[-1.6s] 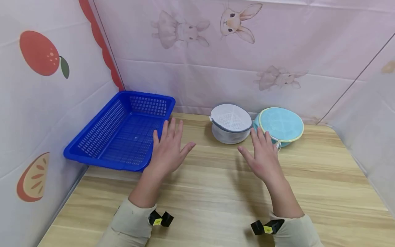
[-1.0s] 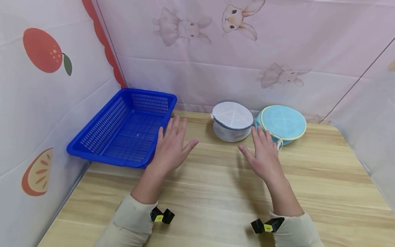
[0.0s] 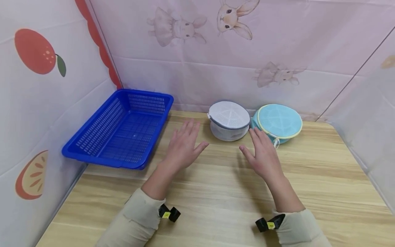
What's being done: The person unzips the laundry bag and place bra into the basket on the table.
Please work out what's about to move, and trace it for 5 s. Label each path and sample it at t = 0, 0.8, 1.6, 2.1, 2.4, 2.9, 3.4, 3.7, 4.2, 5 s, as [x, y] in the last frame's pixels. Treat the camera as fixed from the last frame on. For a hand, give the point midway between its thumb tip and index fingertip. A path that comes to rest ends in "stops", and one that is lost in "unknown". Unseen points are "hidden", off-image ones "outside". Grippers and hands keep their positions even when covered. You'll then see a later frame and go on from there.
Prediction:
white mesh laundry bag with gray trim: [229, 121] [229, 121] [229, 120] [229, 119] [229, 119] [228, 122] [224, 127] [219, 130] [217, 133] [218, 137]
left hand: [201, 132] [213, 129] [217, 124] [218, 124] [218, 124] [218, 128] [219, 133] [218, 136] [217, 141] [208, 143]
right hand: [242, 138] [235, 133] [223, 127] [223, 125] [223, 126] [223, 130] [223, 133] [222, 136] [222, 141] [227, 143]

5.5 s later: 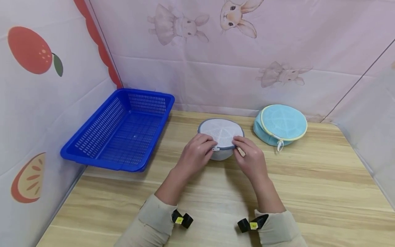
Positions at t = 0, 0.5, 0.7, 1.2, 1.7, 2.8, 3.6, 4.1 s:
right hand: [230, 144] [219, 148] [216, 149] [215, 148] [218, 148] [225, 146] [218, 149] [218, 148]

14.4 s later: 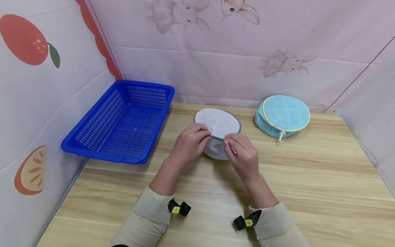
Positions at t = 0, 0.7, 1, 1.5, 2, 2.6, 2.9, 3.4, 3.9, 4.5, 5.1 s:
left hand: [208, 136] [217, 142] [215, 141] [211, 137] [218, 141] [217, 141] [212, 138] [211, 137] [219, 141] [217, 141] [211, 137]

